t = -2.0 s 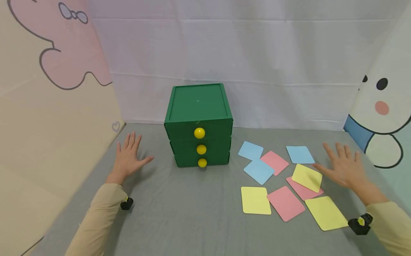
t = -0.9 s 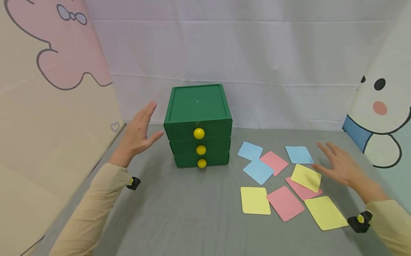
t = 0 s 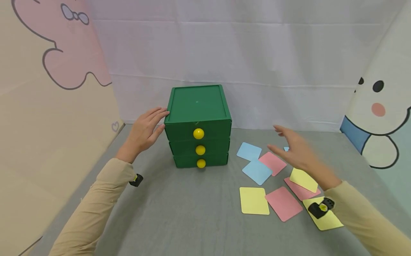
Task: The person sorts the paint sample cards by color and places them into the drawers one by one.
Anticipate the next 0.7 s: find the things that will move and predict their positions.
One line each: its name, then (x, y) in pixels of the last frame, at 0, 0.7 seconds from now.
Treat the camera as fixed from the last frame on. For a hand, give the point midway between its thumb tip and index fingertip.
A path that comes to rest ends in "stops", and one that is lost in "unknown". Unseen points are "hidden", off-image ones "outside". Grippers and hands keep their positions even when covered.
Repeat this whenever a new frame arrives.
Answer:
right hand: (270, 137) (216, 137)

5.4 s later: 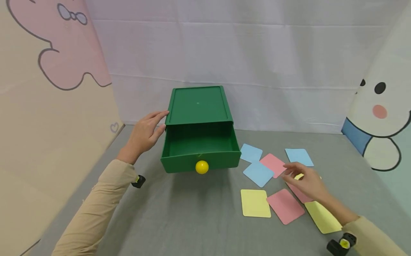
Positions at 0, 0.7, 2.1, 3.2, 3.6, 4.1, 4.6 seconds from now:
yellow paint sample card: (301, 177) (306, 181) (298, 171) (252, 119) (225, 127) (216, 141) (215, 145)
right hand: (282, 173) (309, 182) (306, 161) (262, 107) (235, 114) (221, 129) (221, 135)

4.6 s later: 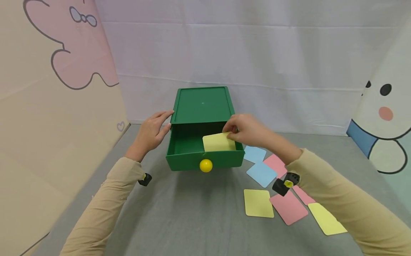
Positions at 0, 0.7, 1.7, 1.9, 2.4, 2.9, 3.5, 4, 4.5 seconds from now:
yellow paint sample card: (327, 220) (327, 220) (327, 220) (327, 220) (327, 220) (330, 218) (332, 221) (328, 216) (309, 173)
right hand: (225, 135) (225, 136) (297, 161) (311, 179) (322, 203) (325, 211) (327, 210) (326, 201) (311, 160)

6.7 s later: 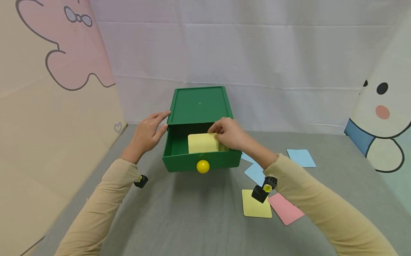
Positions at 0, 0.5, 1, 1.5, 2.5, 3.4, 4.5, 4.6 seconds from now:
yellow paint sample card: (256, 205) (256, 205) (256, 205) (256, 205) (256, 204) (255, 199) (268, 138) (267, 133)
right hand: (211, 134) (211, 137) (229, 122) (265, 155) (258, 203) (259, 189) (277, 127) (275, 122)

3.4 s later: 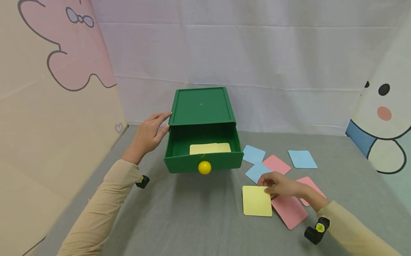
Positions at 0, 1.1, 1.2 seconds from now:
yellow paint sample card: (257, 201) (271, 139) (269, 135)
right hand: (261, 190) (279, 129) (277, 123)

